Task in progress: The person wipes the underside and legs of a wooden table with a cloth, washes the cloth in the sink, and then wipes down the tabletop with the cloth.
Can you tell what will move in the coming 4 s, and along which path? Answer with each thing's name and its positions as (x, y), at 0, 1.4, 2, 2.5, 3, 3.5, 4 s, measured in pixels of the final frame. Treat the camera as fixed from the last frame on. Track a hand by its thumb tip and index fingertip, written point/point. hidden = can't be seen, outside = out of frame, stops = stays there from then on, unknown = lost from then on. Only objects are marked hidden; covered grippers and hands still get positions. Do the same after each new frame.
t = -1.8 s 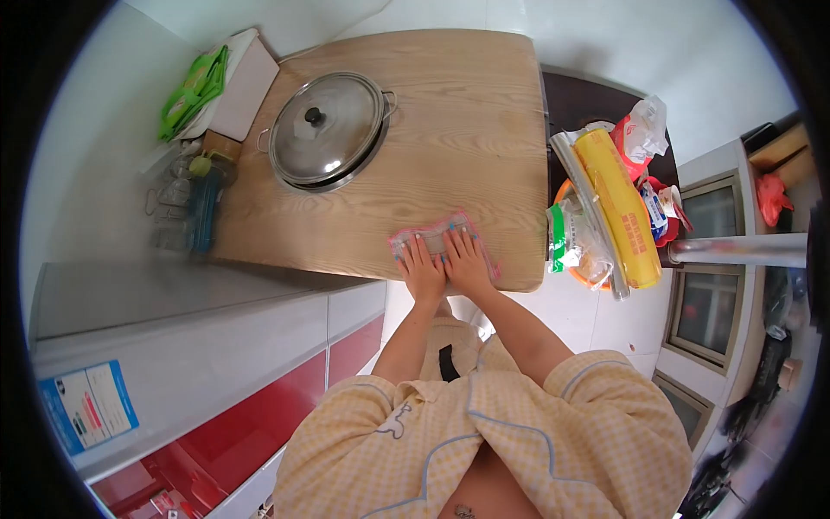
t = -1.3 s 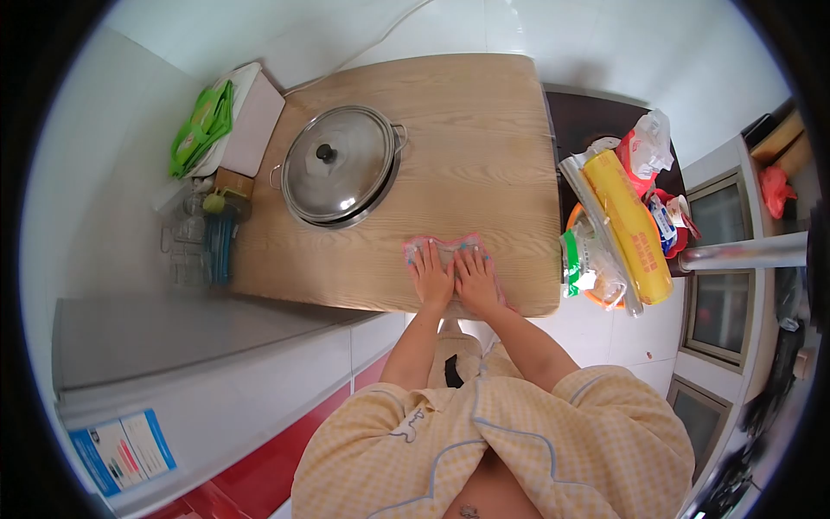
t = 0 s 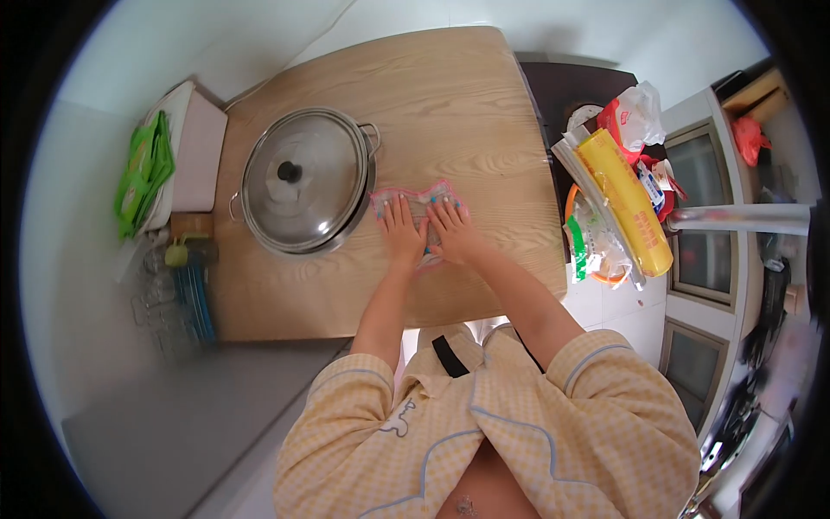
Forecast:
pink-edged cleaning cloth: (423, 223) (424, 228) (418, 178) (422, 276) (425, 305) (415, 278) (404, 212)
left hand: (425, 220)/(402, 197) (425, 203)/(398, 180) (425, 163)/(413, 136) (440, 277)/(423, 254) (445, 309)/(423, 294) (428, 266)/(403, 244) (412, 195)/(394, 170)
right hand: (431, 248)/(431, 209) (475, 256)/(487, 217) unknown

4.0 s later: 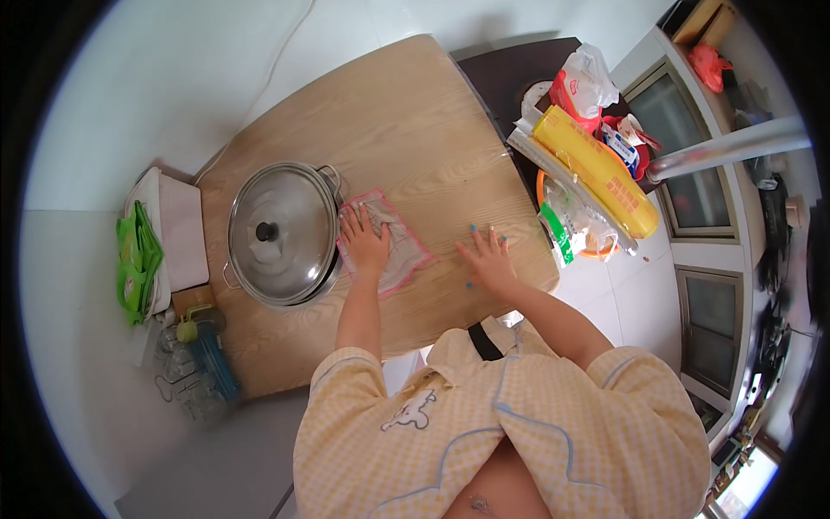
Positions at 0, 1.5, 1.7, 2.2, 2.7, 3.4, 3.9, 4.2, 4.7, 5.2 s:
pink-edged cleaning cloth: (381, 243) (415, 322) (394, 304) (373, 276) (388, 298) (408, 328) (316, 334) (283, 328) (300, 328) (365, 288)
left hand: (385, 225)/(361, 206) (434, 307)/(400, 301) (405, 285)/(373, 275) (387, 262)/(367, 237) unknown
right hand: (472, 283)/(460, 243) (478, 293)/(463, 256) (467, 295)/(452, 253) (467, 296)/(450, 253) (465, 295)/(450, 256) (463, 294)/(452, 254) (429, 284)/(414, 234) (434, 286)/(413, 234) (433, 284)/(413, 235) (466, 285)/(447, 259)

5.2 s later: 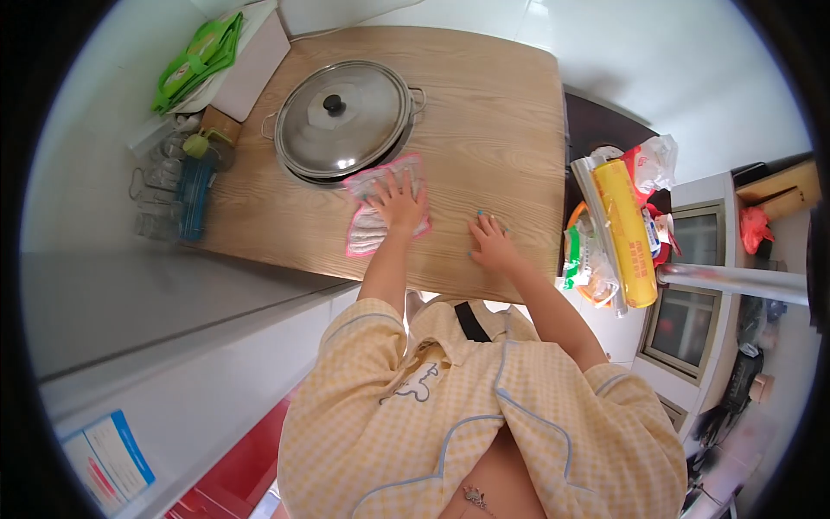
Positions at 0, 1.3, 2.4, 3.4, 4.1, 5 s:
pink-edged cleaning cloth: (385, 202) (322, 226) (275, 187) (374, 258) (267, 187) (314, 229)
left hand: (422, 190)/(403, 172) (334, 196)/(308, 192) (293, 170)/(277, 157) (395, 245)/(370, 233) (274, 155)/(257, 150) (333, 205)/(307, 199)
right hand: (473, 254)/(471, 222) (414, 213)/(417, 177) (403, 212)/(411, 164) (411, 230)/(406, 187) (390, 222)/(389, 169) (389, 222)/(387, 171)

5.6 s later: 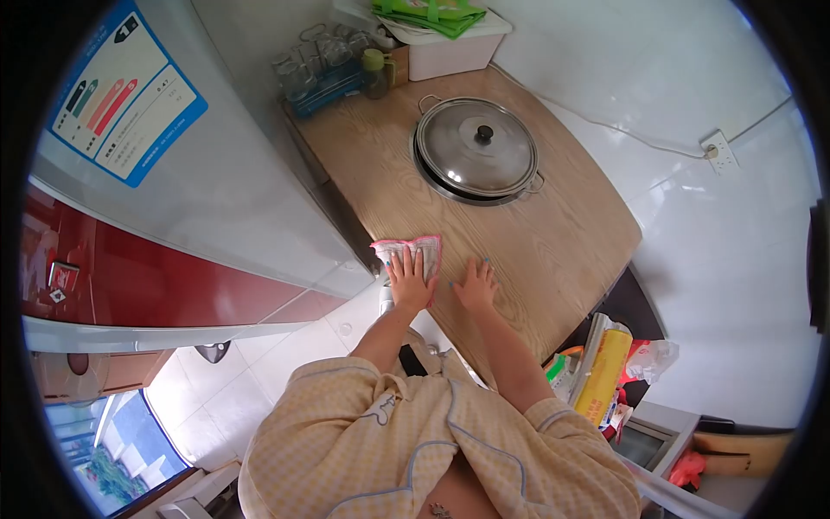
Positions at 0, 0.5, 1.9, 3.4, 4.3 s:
pink-edged cleaning cloth: (409, 263) (397, 221) (392, 203) (371, 178) (366, 142)
left hand: (435, 277)/(419, 251) (426, 214)/(410, 195) (422, 202)/(408, 183) (394, 159)/(377, 147) (393, 136)/(378, 122)
right hand: (453, 285)/(474, 258) (451, 250)/(475, 223) (448, 232)/(480, 205) (435, 242)/(442, 203) (436, 239)/(442, 198)

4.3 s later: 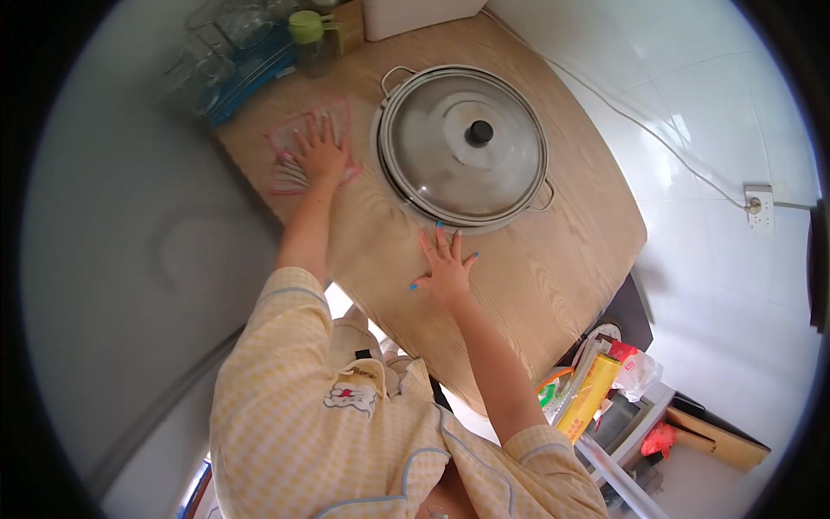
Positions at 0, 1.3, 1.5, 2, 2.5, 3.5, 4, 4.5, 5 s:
pink-edged cleaning cloth: (311, 151) (366, 291) (355, 270) (320, 197) (293, 132) (373, 298) (318, 236) (267, 150) (264, 131)
left hand: (347, 136)/(325, 116) (399, 293)/(376, 264) (389, 264)/(365, 233) unknown
right hand: (418, 284)/(423, 232) (438, 317)/(440, 283) (427, 301)/(430, 264) (401, 280)/(418, 223) (400, 280)/(416, 224) (439, 314)/(448, 279) (424, 283)/(434, 240) (419, 274)/(422, 225) (422, 267)/(422, 222)

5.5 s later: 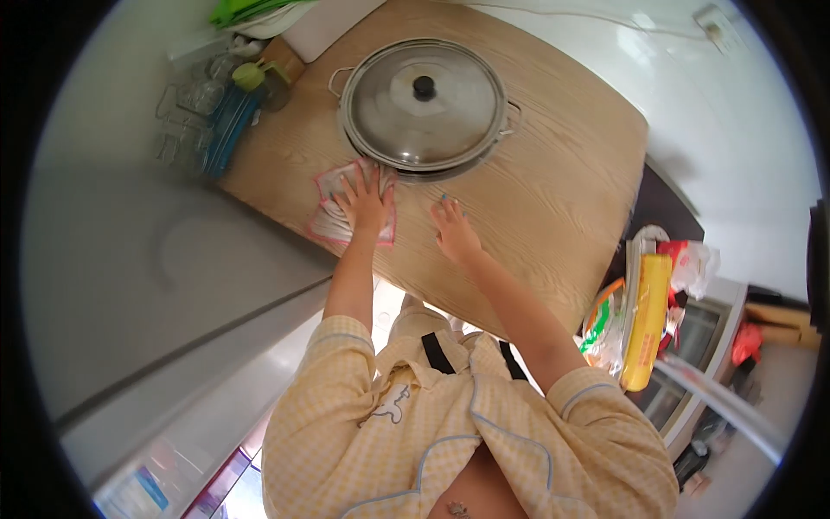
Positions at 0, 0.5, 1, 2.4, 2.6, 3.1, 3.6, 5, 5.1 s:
pink-edged cleaning cloth: (354, 204) (494, 275) (546, 307) (619, 164) (612, 178) (589, 219) (547, 287) (576, 176) (570, 196)
left hand: (391, 188)/(374, 167) (525, 290)/(528, 261) (532, 329)/(552, 315) (524, 194)/(529, 170) stops
right hand: (437, 238)/(433, 204) (522, 309)/(533, 285) (553, 312)/(567, 298) (619, 149)/(635, 145) unknown

